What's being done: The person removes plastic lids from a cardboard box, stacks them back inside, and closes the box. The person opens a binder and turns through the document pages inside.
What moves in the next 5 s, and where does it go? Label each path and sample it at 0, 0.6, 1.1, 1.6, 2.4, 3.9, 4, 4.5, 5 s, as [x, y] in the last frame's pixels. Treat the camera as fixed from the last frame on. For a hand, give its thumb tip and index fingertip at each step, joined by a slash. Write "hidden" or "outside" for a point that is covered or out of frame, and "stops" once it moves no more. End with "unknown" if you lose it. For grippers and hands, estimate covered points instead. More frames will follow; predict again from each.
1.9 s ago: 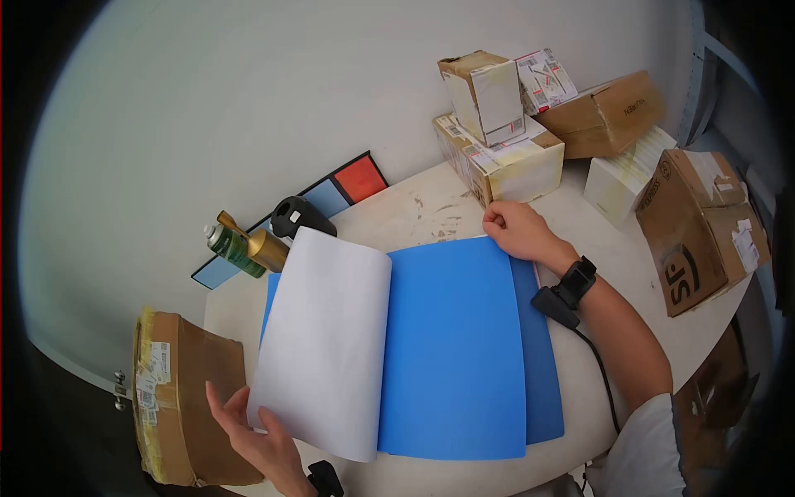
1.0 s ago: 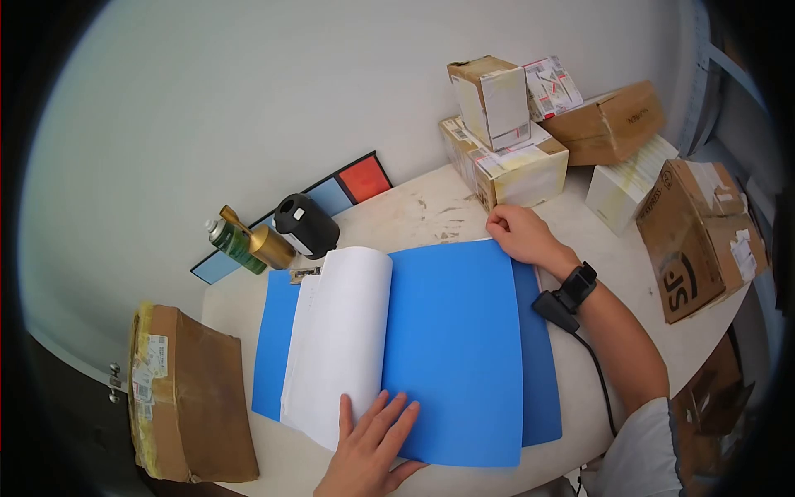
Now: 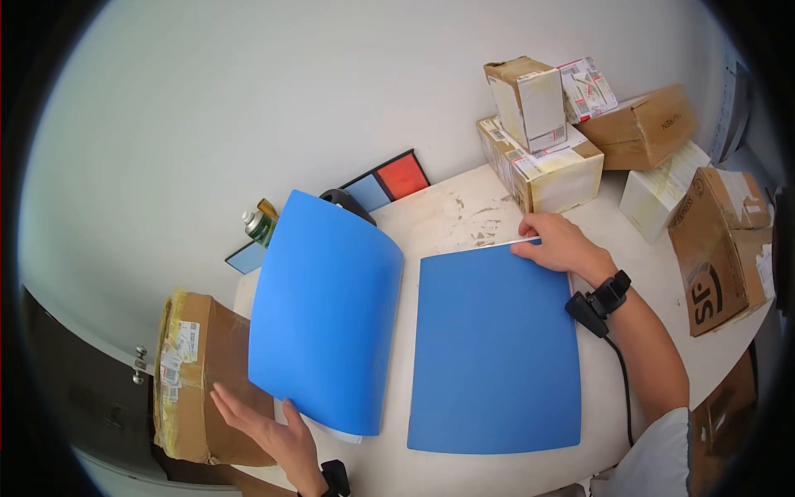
bright blue binder with papers: [327, 317] [323, 322] [431, 343] [430, 340] [489, 326] [346, 377] [352, 374] [486, 261] [486, 261]
dark blue binder with documents: [496, 350] [496, 350] [496, 350] [496, 350] [496, 350] [537, 348] [546, 359] [476, 381] [475, 380]
left hand: [271, 408]/[225, 379] [261, 358]/[255, 348] [295, 362]/[286, 348] [310, 361]/[276, 364] [359, 363]/[370, 360] [316, 394]/[282, 353] [323, 393]/[286, 350] [400, 434]/[376, 385] [431, 494]/[425, 432]
right hand: [516, 248]/[527, 235] [514, 270]/[528, 243] [511, 194]/[483, 222] [507, 275]/[500, 266] [514, 264]/[504, 262] [599, 318]/[609, 272] [644, 339]/[646, 280] [487, 247]/[496, 240] [534, 214]/[540, 225]

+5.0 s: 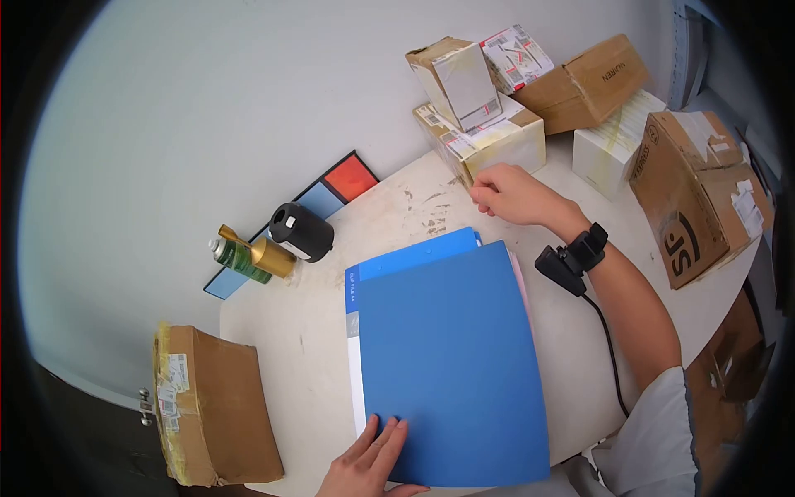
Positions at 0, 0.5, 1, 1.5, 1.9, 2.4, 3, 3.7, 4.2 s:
dark blue binder with documents: [450, 367] [370, 377] [372, 371] [390, 369] stops
left hand: [416, 485]/[396, 425] [381, 485]/[335, 463] [385, 450]/[370, 420] [423, 475]/[412, 439] [431, 465]/[424, 415] [436, 476]/[424, 430] [345, 450]/[304, 409] [329, 460]/[323, 454] outside/[397, 495]
right hand: [475, 192]/[484, 202] [474, 213]/[486, 228] [486, 205]/[492, 217] [486, 203]/[492, 214] [488, 203]/[492, 214] [486, 207]/[491, 216] [483, 217]/[490, 222] [481, 359]/[477, 275] [395, 468]/[347, 420]

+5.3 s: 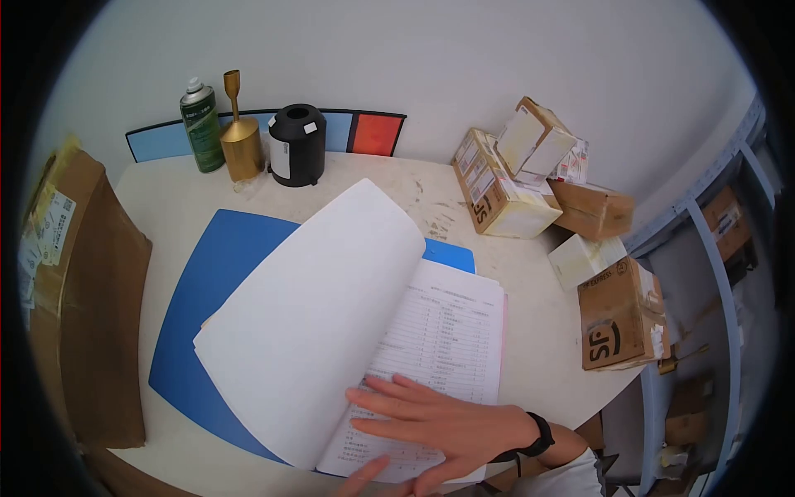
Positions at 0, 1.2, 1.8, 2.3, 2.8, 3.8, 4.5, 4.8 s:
left hand: outside [401, 474]/[389, 426] [395, 426]/[399, 389] [411, 453]/[419, 407] outside/[492, 467] [278, 422]/[222, 368] [370, 449]/[376, 424] [389, 448]/[399, 422]
right hand: outside/[359, 416] [489, 325]/[498, 278] [530, 296]/[510, 285] [496, 354]/[507, 299] outside/[392, 451] [508, 280]/[498, 260] [489, 295]/[495, 262] [488, 299]/[498, 268]

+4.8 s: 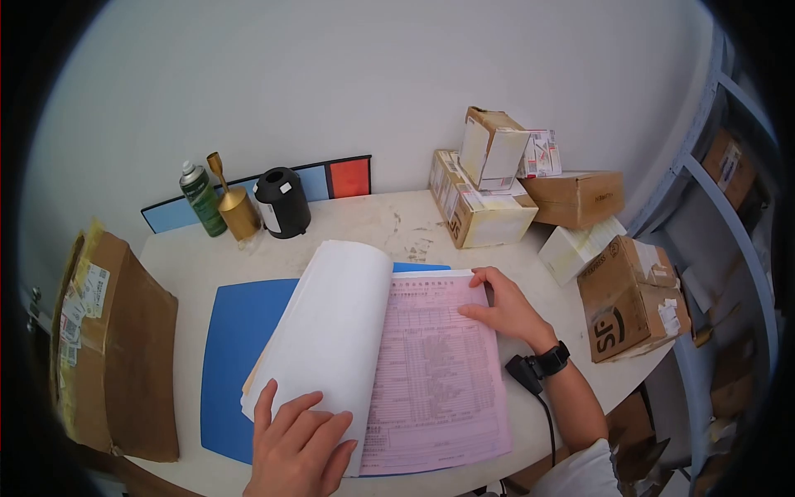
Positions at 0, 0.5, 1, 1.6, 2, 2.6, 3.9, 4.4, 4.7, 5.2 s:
left hand: [347, 440]/[348, 416] [366, 443]/[370, 417] outside [397, 441]/[423, 403] [246, 434]/[201, 398] outside/[486, 496] [422, 432]/[408, 429] [244, 428]/[217, 408] outside [418, 461]/[427, 426]
right hand: [463, 309]/[473, 278] [464, 308]/[475, 270] [423, 481]/[362, 436] [464, 278]/[459, 267] [466, 293]/[464, 273] [442, 448]/[377, 407] [481, 255]/[466, 262] [466, 284]/[464, 266] [479, 378]/[422, 353] [461, 302]/[458, 279]

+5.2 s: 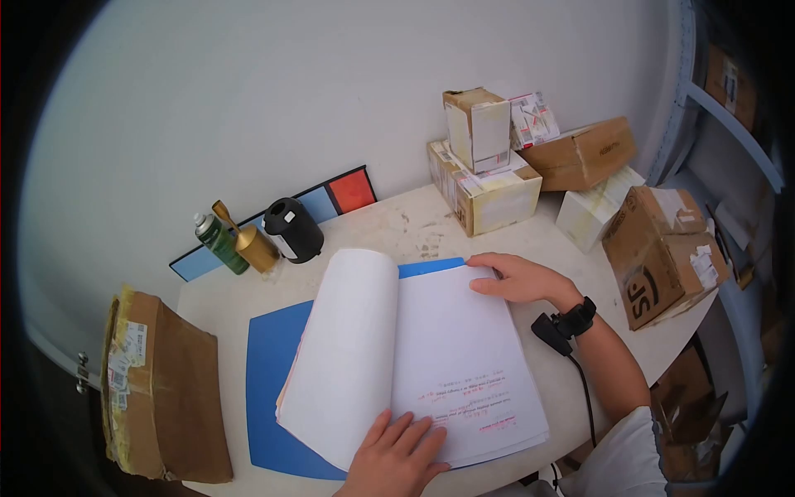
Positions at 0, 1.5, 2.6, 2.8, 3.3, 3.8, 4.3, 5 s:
left hand: [440, 460]/[444, 426] [352, 439]/[342, 422] [469, 482]/[468, 423] [450, 468]/[447, 420] [347, 427]/[315, 396] [357, 455]/[346, 433] outside/[518, 488] [464, 473]/[458, 422]
right hand: [472, 293]/[469, 269] [472, 287]/[467, 274] [465, 421]/[409, 394] [453, 345]/[434, 321] [488, 255]/[479, 251] [477, 278]/[485, 263] [488, 406]/[422, 401] [448, 310]/[447, 297]

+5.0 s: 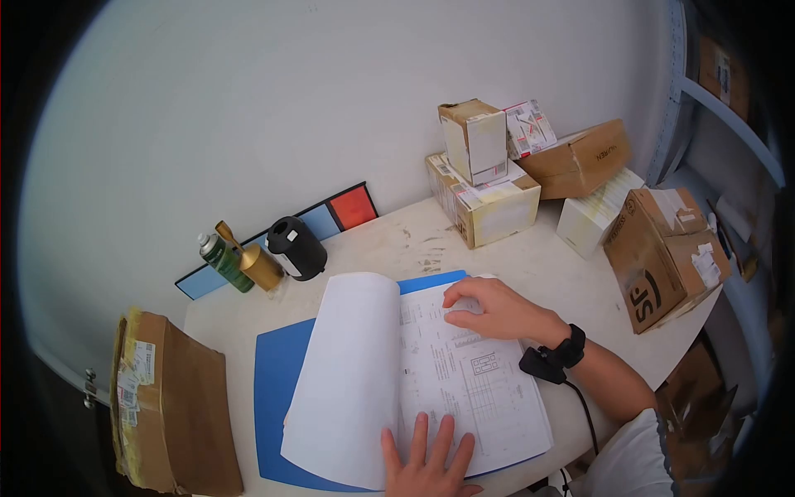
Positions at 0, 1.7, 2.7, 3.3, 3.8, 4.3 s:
left hand: [471, 482]/[463, 434] outside/[502, 493] [373, 442]/[359, 412] [430, 474]/[430, 430] [433, 481]/[433, 430] [384, 446]/[348, 405]
right hand: [450, 325]/[449, 311] [446, 432]/[401, 411] [476, 291]/[474, 275] [475, 297]/[475, 278] [476, 292]/[476, 278] [489, 254]/[483, 263]

